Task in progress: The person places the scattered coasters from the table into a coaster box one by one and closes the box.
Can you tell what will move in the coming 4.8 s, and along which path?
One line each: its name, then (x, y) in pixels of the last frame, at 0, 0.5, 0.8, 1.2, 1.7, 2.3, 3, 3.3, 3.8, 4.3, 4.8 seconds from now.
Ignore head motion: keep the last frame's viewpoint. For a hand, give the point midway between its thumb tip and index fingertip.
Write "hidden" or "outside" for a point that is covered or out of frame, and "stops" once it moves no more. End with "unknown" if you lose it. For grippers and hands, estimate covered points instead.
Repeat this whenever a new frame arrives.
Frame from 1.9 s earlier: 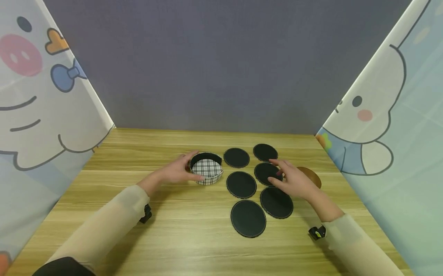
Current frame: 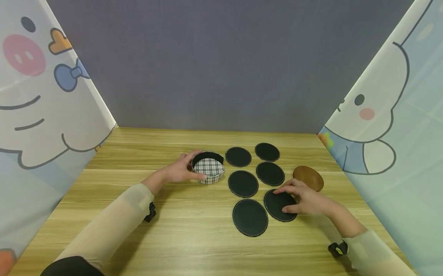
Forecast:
round black coaster: (280, 205) (281, 205) (281, 205) (281, 195) (271, 183) (255, 172) (234, 163) (226, 161) (214, 163) (208, 164) (208, 164)
right hand: (281, 207) (282, 213) (282, 212) (280, 201) (270, 188) (253, 175) (231, 165) (222, 165) (210, 165) (205, 166) (204, 167)

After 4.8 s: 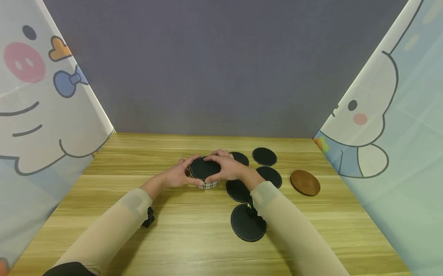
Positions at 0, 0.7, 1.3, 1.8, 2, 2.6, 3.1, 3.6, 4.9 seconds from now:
round black coaster: (248, 222) (248, 222) (248, 222) (248, 222) (248, 222) (249, 222) (260, 224) (268, 225) (268, 225)
right hand: (202, 171) (203, 172) (207, 168) (231, 180) (240, 195) (258, 222) (270, 223) (273, 218) (268, 231)

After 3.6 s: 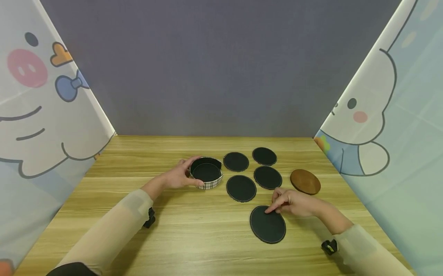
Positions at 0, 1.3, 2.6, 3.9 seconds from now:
round black coaster: (268, 225) (268, 225) (261, 211) (243, 182)
right hand: (273, 217) (268, 230) (261, 215) (241, 183)

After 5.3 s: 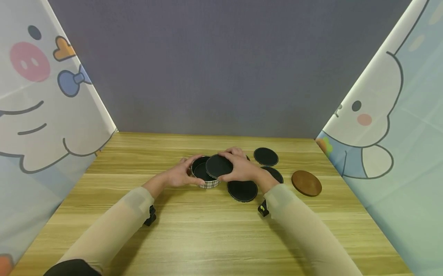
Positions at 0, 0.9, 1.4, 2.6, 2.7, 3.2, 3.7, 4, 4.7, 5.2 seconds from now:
round black coaster: (219, 166) (207, 168) stops
round black coaster: (243, 189) (243, 189) (243, 189) (243, 189) (243, 189) (242, 189) (242, 193) (241, 196) (238, 199) (238, 199)
right hand: (217, 167) (205, 169) (205, 170) (235, 175) (238, 178) (247, 190) (248, 198) (247, 202) (247, 204) (244, 197)

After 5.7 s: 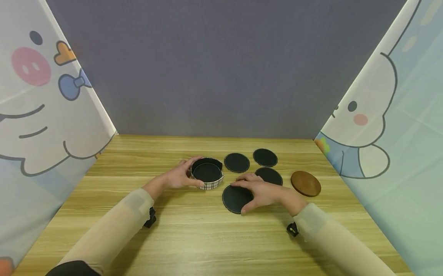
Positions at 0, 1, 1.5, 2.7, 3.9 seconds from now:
round black coaster: (238, 199) (238, 198) (238, 197) (234, 180) (208, 170)
right hand: (236, 202) (235, 203) (236, 202) (230, 184) (204, 171)

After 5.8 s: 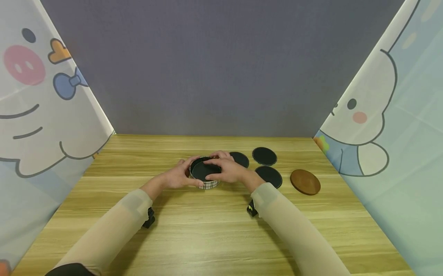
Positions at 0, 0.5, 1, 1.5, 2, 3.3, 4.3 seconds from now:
round black coaster: (269, 177) (269, 177) (269, 177) (268, 178) (265, 183) (258, 187) (252, 179)
right hand: (203, 171) (223, 167) (262, 173) (270, 179) (268, 185) (254, 194) (248, 184)

